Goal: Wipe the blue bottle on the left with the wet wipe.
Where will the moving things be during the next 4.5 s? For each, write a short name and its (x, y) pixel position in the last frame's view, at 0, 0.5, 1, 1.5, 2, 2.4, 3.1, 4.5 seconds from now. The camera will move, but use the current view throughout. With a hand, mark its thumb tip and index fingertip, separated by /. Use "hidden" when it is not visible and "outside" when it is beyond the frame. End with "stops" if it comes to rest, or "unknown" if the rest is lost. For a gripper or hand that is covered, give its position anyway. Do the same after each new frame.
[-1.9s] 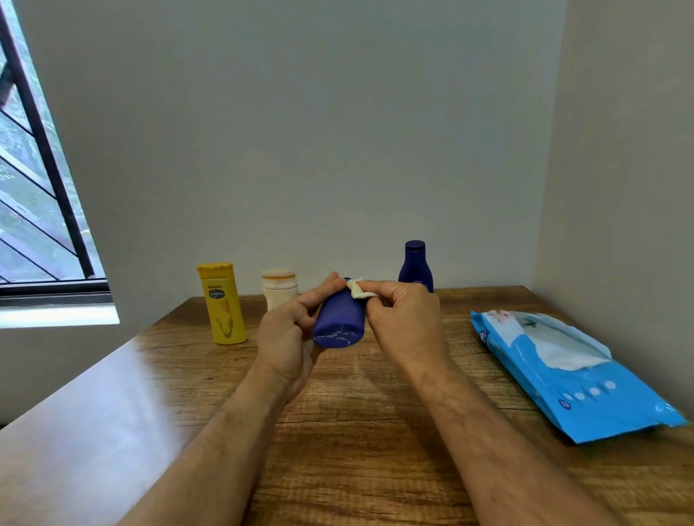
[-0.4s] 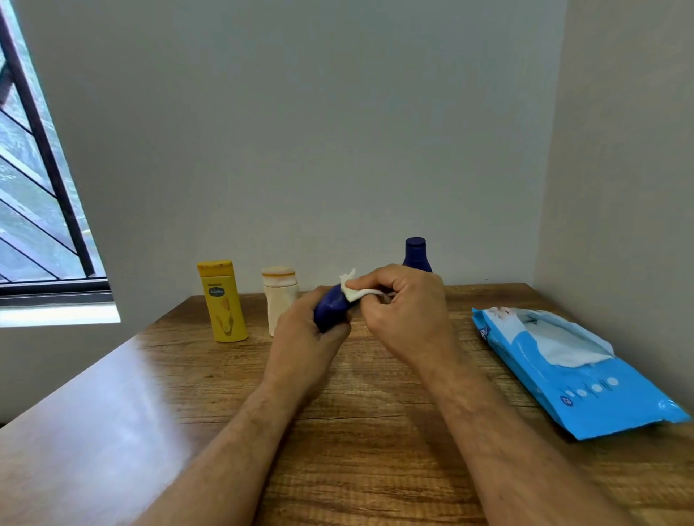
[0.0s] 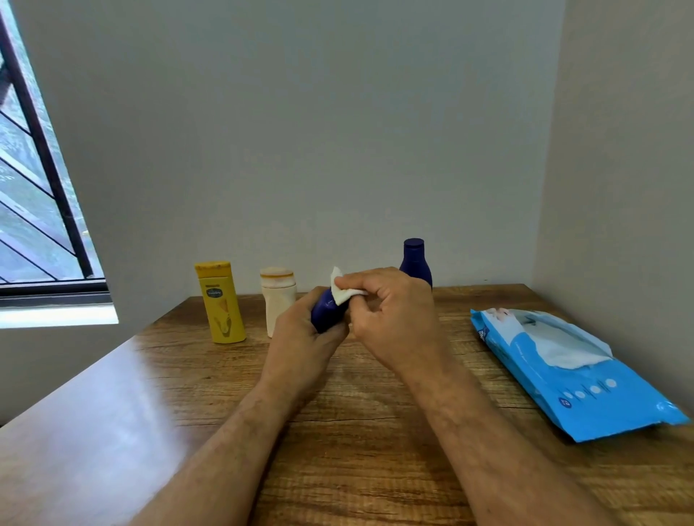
dark blue bottle: (327, 310) (324, 300) (315, 308) (318, 306) (328, 302) (309, 304) (322, 297) (330, 302)
white wet wipe with yellow stain: (343, 290) (363, 265) (331, 292) (340, 291) (353, 271) (331, 287) (357, 275) (368, 266)
left hand: (353, 320)/(353, 300) (349, 304)/(345, 291) (345, 312)/(341, 292) (342, 312)/(341, 291) (346, 314)/(339, 286) (335, 305)/(332, 286) (348, 302)/(345, 287) (330, 301)/(312, 256)
right hand: (353, 293)/(339, 274) (371, 267)/(358, 252) (340, 299)/(325, 279) (342, 295)/(328, 279) (358, 276)/(346, 258) (350, 295)/(327, 278) (362, 275)/(349, 260) (372, 265)/(365, 262)

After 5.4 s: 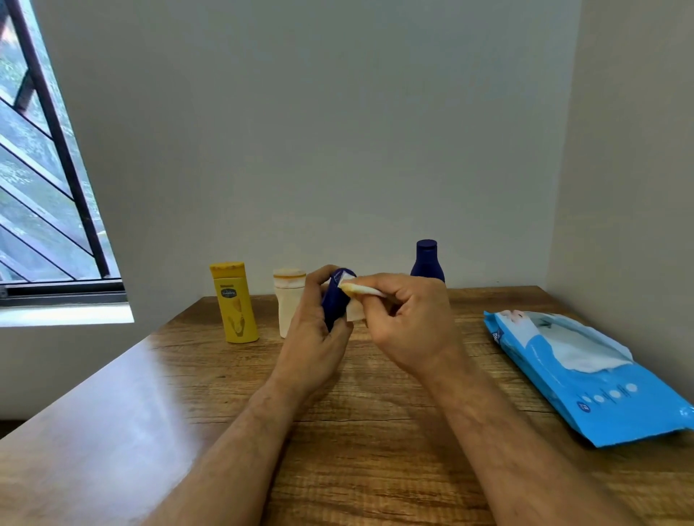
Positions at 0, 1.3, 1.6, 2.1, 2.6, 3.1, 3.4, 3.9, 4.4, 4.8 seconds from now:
dark blue bottle: (335, 299) (346, 289) (334, 285) (339, 309) (359, 323) (348, 303) (363, 312) (374, 305) (376, 292) (371, 292)
white wet wipe with yellow stain: (357, 290) (379, 283) (380, 282) (390, 276) (401, 274) (406, 281) (404, 289) (417, 282) (427, 279) (420, 279)
left hand: (347, 315)/(346, 269) (358, 313)/(351, 250) (355, 304)/(333, 244) (374, 311)/(338, 281) (359, 296)/(375, 307) (353, 311)/(357, 292) (371, 319)/(354, 298) (383, 328)/(341, 298) (386, 316)/(346, 305) (386, 319)/(346, 307)
right hand: (361, 290)/(347, 274) (372, 277)/(363, 277) (372, 283)/(371, 275) (385, 278)/(386, 268) (387, 280)/(381, 281) (405, 278)/(420, 273) (407, 284)/(418, 271) (421, 276)/(433, 267) (435, 273)/(439, 266) (427, 270)/(436, 267)

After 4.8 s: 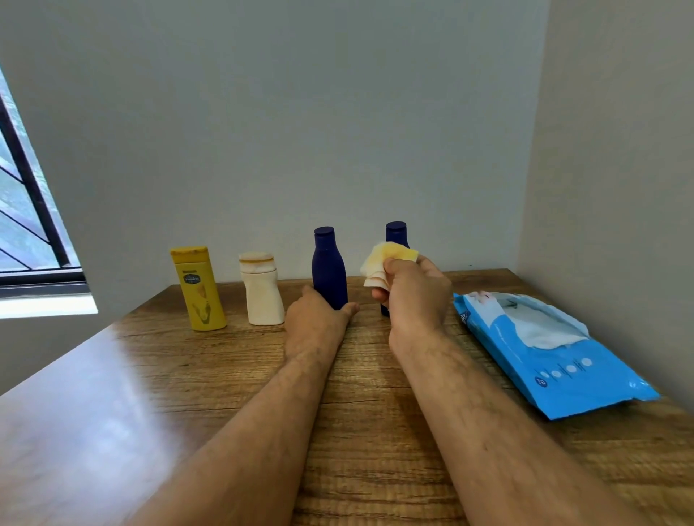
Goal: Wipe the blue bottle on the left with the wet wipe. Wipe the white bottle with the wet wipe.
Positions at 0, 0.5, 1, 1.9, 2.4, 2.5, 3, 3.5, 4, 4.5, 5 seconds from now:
dark blue bottle: (329, 273) (329, 274) (321, 244) stops
white wet wipe with yellow stain: (386, 261) (384, 262) (374, 265) (369, 267) (359, 262) (356, 264) (323, 273) (309, 294) (324, 273) (326, 276) (318, 291)
white bottle: (261, 290) (261, 290) (261, 290) (259, 282) (295, 273) (293, 284) (292, 295) (296, 296) (309, 308) (309, 303) (305, 308)
left hand: (357, 304)/(317, 292) (362, 314)/(312, 300) (323, 301)/(293, 291) (294, 289)/(229, 293) (324, 277)/(298, 267) (324, 289)/(304, 274) (249, 266)/(303, 272) (272, 276)/(308, 281) (297, 282)/(322, 279) (295, 279)/(319, 273) (272, 276)/(324, 274)
right hand: (393, 253)/(401, 248) (393, 252)/(403, 247) (379, 256)/(388, 250) (376, 257)/(384, 253) (363, 257)/(359, 249) (359, 256)/(356, 249) (320, 272)/(311, 261) (313, 294)/(301, 278) (325, 275)/(323, 262) (323, 277)/(320, 263) (306, 294)/(304, 286)

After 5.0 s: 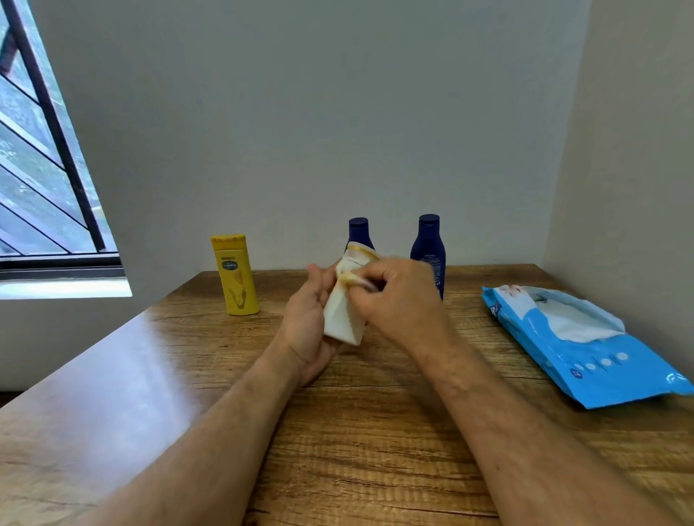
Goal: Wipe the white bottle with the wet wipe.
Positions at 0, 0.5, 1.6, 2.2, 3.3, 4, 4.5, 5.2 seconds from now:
white wet wipe with yellow stain: (357, 280) (350, 291) (362, 270) (369, 264) (338, 299) (365, 262) (360, 275) (352, 281)
white bottle: (346, 295) (345, 291) (340, 291) (339, 290) (344, 291) (348, 299) (336, 289) (332, 295)
left hand: (312, 264)/(360, 264) (316, 266)/(356, 273) (317, 266)/(342, 278) (326, 261)/(349, 274) (337, 275)/(368, 275) (332, 270)/(362, 276) (309, 260)/(345, 266) (313, 265)/(339, 273)
right hand: (346, 282)/(343, 274) (341, 294)/(337, 287) (354, 275)/(351, 271) (365, 265)/(360, 252) (339, 301)/(323, 292) (365, 261)/(361, 249) (357, 272)/(348, 264) (343, 286)/(340, 279)

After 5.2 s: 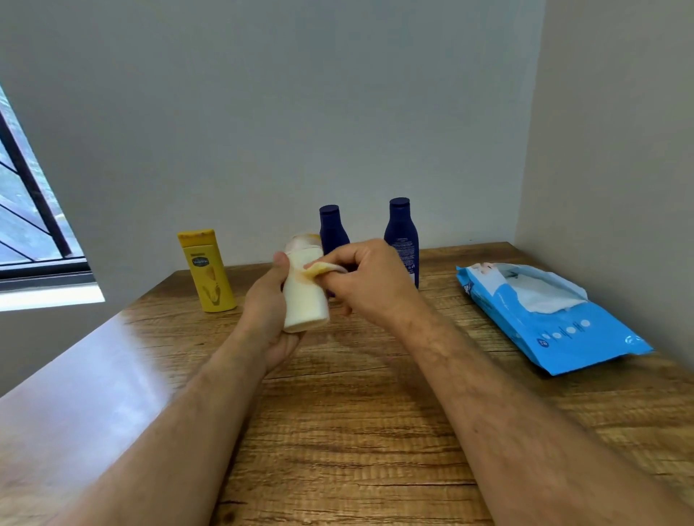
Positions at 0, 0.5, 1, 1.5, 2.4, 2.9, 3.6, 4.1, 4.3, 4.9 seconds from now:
white wet wipe with yellow stain: (323, 269) (322, 267) (325, 254) (319, 261) (321, 254) (335, 253) (320, 257) (329, 264) (349, 257) (341, 261)
white bottle: (305, 284) (308, 293) (312, 295) (311, 295) (308, 281) (311, 281) (307, 279) (311, 281) (321, 282) (322, 285)
left hand: (284, 256)/(311, 262) (283, 251)/(326, 267) (272, 241)/(347, 286) (306, 255)/(336, 282) (347, 288)/(325, 254) (345, 286)/(318, 252) (335, 298)/(304, 255) (334, 303)/(307, 254) (337, 308)/(317, 257) (339, 308)/(323, 263)
right hand: (313, 274)/(311, 267) (317, 273)/(317, 267) (324, 263)/(323, 256) (319, 267)/(318, 261) (313, 254)/(314, 243) (327, 248)/(326, 242) (313, 262)/(313, 253) (321, 256)/(320, 254) (341, 245)/(338, 247) (343, 242)/(352, 239)

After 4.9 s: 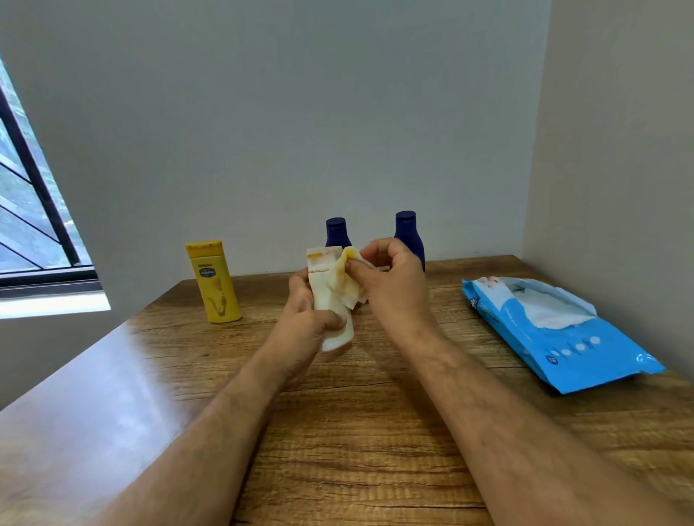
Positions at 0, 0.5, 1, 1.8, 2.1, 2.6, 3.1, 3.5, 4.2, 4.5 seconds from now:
white wet wipe with yellow stain: (347, 274) (330, 269) (333, 258) (344, 254) (332, 263) (319, 265) (302, 270) (313, 259) (321, 263) (294, 283)
white bottle: (329, 297) (318, 293) (325, 293) (326, 287) (317, 291) (315, 296) (307, 294) (302, 286) (307, 283) (300, 279)
left hand: (344, 321)/(329, 275) (347, 310)/(314, 263) (346, 319)/(321, 264) (316, 285)/(315, 259) (329, 276)/(325, 268) (312, 296)/(327, 265) (328, 293)/(329, 268) (331, 302)/(322, 263) (311, 308)/(312, 268) (322, 296)/(313, 280)
right hand: (350, 255)/(359, 252) (327, 265)/(331, 253) (335, 261)/(337, 248) (349, 254)/(347, 243) (334, 263)/(333, 253) (329, 267)/(321, 248) (311, 275)/(300, 255) (320, 268)/(314, 253) (334, 264)/(323, 250) (304, 292)/(291, 278)

